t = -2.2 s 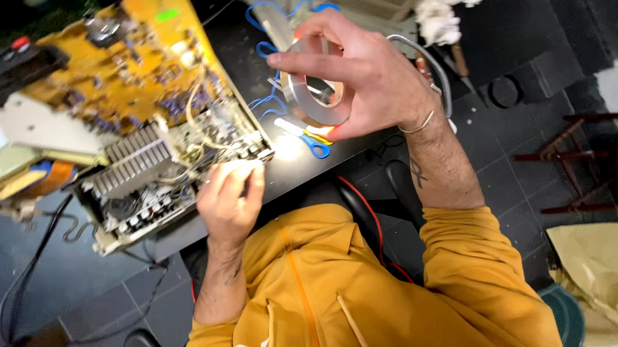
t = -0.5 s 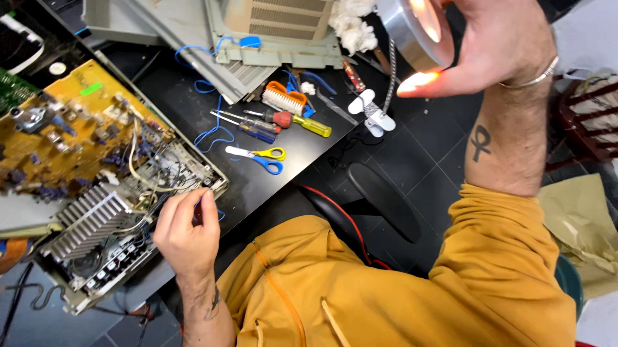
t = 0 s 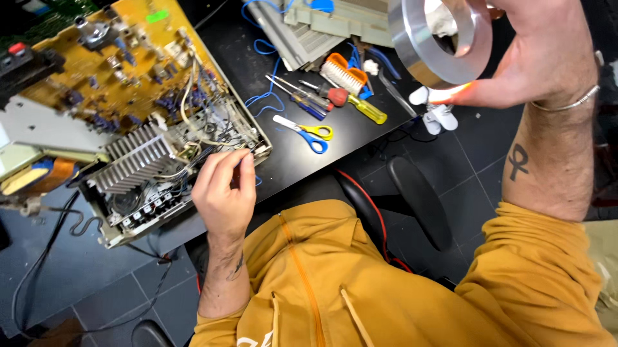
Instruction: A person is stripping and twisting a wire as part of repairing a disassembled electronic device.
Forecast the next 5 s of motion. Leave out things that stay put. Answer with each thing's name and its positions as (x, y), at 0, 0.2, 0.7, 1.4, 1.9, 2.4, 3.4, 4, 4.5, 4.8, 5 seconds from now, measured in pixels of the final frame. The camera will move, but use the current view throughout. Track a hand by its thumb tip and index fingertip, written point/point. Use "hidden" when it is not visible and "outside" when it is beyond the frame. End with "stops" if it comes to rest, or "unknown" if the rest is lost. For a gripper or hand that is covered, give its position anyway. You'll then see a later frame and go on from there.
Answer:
silver ring lamp: (508, 32) (493, 43) (458, 67) stops
short blue wire: (258, 179) (257, 180) (275, 173) (304, 161) (298, 164) stops
left hand: (244, 154)/(247, 152) (245, 154)/(246, 150) (283, 152)/(284, 151) (299, 159)/(298, 163) (292, 164)/(293, 166) stops

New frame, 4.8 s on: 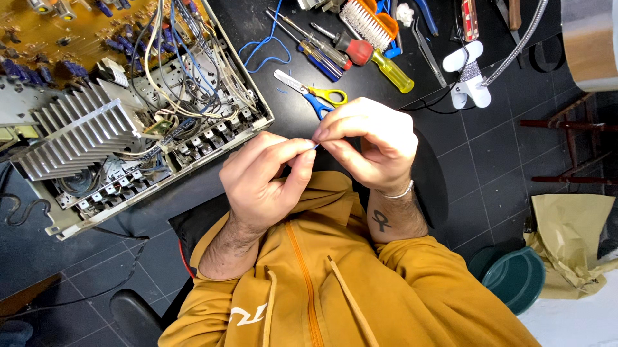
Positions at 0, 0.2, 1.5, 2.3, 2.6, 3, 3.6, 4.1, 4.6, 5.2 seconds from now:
short blue wire: (316, 146) (315, 147) (313, 146) (316, 150) (316, 149) (315, 148) (315, 145) (301, 145) (308, 140) (280, 141)
left hand: (313, 145)/(311, 148) (310, 145)/(310, 147) (307, 146)/(307, 148) (310, 147)/(310, 149) (311, 147)/(311, 150) (309, 147)/(311, 147) (309, 144)/(309, 146) (290, 127)/(299, 127) (296, 132)/(301, 129) (299, 154)/(301, 151)
right hand: (319, 141)/(319, 141) (325, 145)/(321, 133) (317, 142)/(317, 143) (331, 154)/(319, 135) (327, 142)/(320, 149) (325, 154)/(322, 142) (343, 130)/(329, 143) (300, 130)/(298, 124) (311, 117)/(307, 123) (424, 70)/(427, 66)

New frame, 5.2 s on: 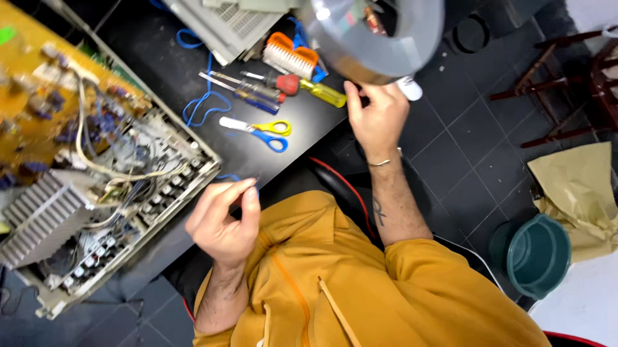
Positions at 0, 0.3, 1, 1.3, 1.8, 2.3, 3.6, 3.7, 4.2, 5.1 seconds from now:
short blue wire: (230, 177) (238, 174) (245, 179) (233, 187) (245, 195) (244, 199) (236, 192) stops
metal tweezers: hidden hidden (269, 150) (221, 180) (220, 174) (222, 177) (221, 184) stops
left hand: (250, 184)/(252, 181) (256, 180)/(256, 180) (224, 170)/(228, 168) (221, 174)/(222, 171) (225, 175)/(225, 173) (226, 178)/(226, 175) (224, 183)/(225, 183) stops
right hand: (351, 82)/(352, 78) (356, 71)/(360, 64) (293, 151)/(284, 150) (249, 180)/(245, 175) (244, 171)/(241, 167) (246, 176)/(244, 170) (242, 184)/(241, 178) stops

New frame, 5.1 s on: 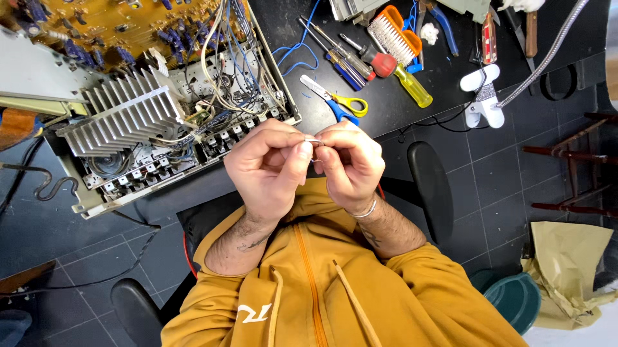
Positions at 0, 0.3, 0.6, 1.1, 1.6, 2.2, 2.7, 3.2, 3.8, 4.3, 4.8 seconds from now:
short blue wire: (314, 158) (308, 155) (274, 160) (275, 162) (276, 162) (284, 160) (287, 160) (307, 153) (308, 155) (324, 138) hidden
metal tweezers: (317, 142) (310, 144) (309, 145) (310, 145) (314, 151) (350, 115) (357, 134) (364, 128) (452, 67) (449, 69) (446, 71)
left hand: (308, 141)/(307, 140) (305, 144)/(304, 150) (302, 143)/(300, 150) (304, 141)/(300, 144) (302, 142)/(301, 148) (311, 140)/(308, 144) (313, 138)/(310, 140) (322, 143)/(325, 144) (322, 143)/(328, 150) (319, 135)/(324, 134) (314, 132)/(317, 131)
right hand: (323, 146)/(318, 142) (318, 145)/(314, 145) (312, 145)/(308, 145) (315, 146)/(309, 141) (312, 152)/(313, 141) (344, 127)/(334, 127) (324, 138)/(324, 131) (335, 129)/(331, 135) (449, 79)/(454, 59) (431, 70)/(447, 56) (345, 118)/(344, 98)

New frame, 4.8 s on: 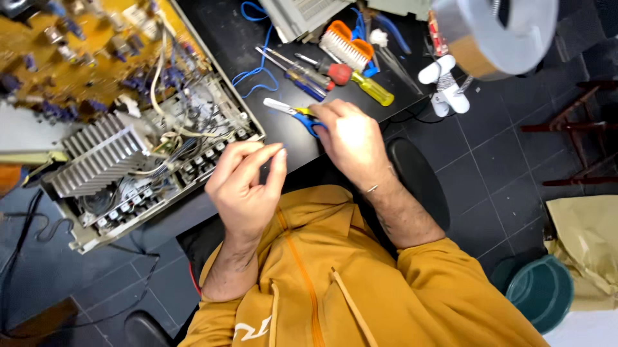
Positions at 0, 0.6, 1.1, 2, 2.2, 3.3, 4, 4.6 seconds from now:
short blue wire: hidden hidden (269, 149) (296, 145) (305, 152) (288, 165) (285, 137) (286, 142)
blue and yellow scissors: (298, 113) (314, 148) (299, 156) (348, 135) (344, 146) (333, 137) (311, 170) (308, 166)
left hand: (277, 146)/(279, 145) (264, 136)/(267, 140) (269, 141)/(271, 143) (287, 144)/(289, 147) (295, 151)/(297, 153) (307, 164)/(302, 154) (280, 141)/(279, 138) (280, 147)/(281, 145)
right hand: (315, 128)/(310, 111) (325, 165)/(305, 150) (315, 176)/(294, 162) (313, 168)/(320, 129) (312, 161)/(331, 128) (312, 149)/(331, 114) (312, 199)/(305, 166) (313, 187)/(307, 168)

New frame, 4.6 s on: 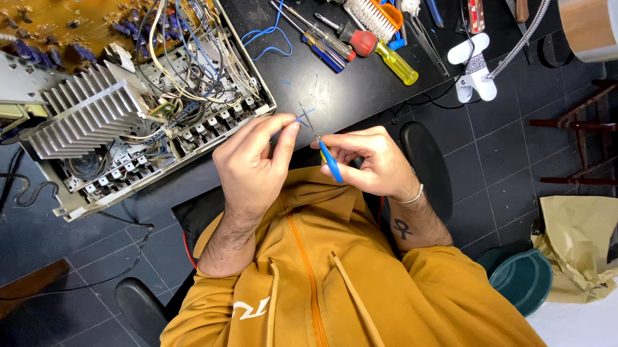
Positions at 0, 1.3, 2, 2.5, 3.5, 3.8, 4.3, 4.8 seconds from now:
short blue wire: (301, 117) (309, 130) (306, 135) (311, 129) (311, 136) (307, 141) (307, 144) (309, 155)
blue and yellow scissors: (321, 145) (326, 156) (331, 148) (310, 91) (296, 84) stops
left hand: (294, 121)/(295, 119) (312, 137)/(305, 152) (308, 139)/(303, 150) (304, 136)/(304, 140) (304, 136)/(303, 150) (309, 143)/(304, 159) (309, 143)/(293, 165) (309, 152)/(291, 176)
right hand: (324, 167)/(319, 147) (330, 178)/(320, 158) (331, 172)/(323, 143) (326, 108)/(329, 93) (322, 133)/(315, 127) (313, 140)/(310, 141) (309, 142)/(312, 145) (312, 151)/(318, 158)

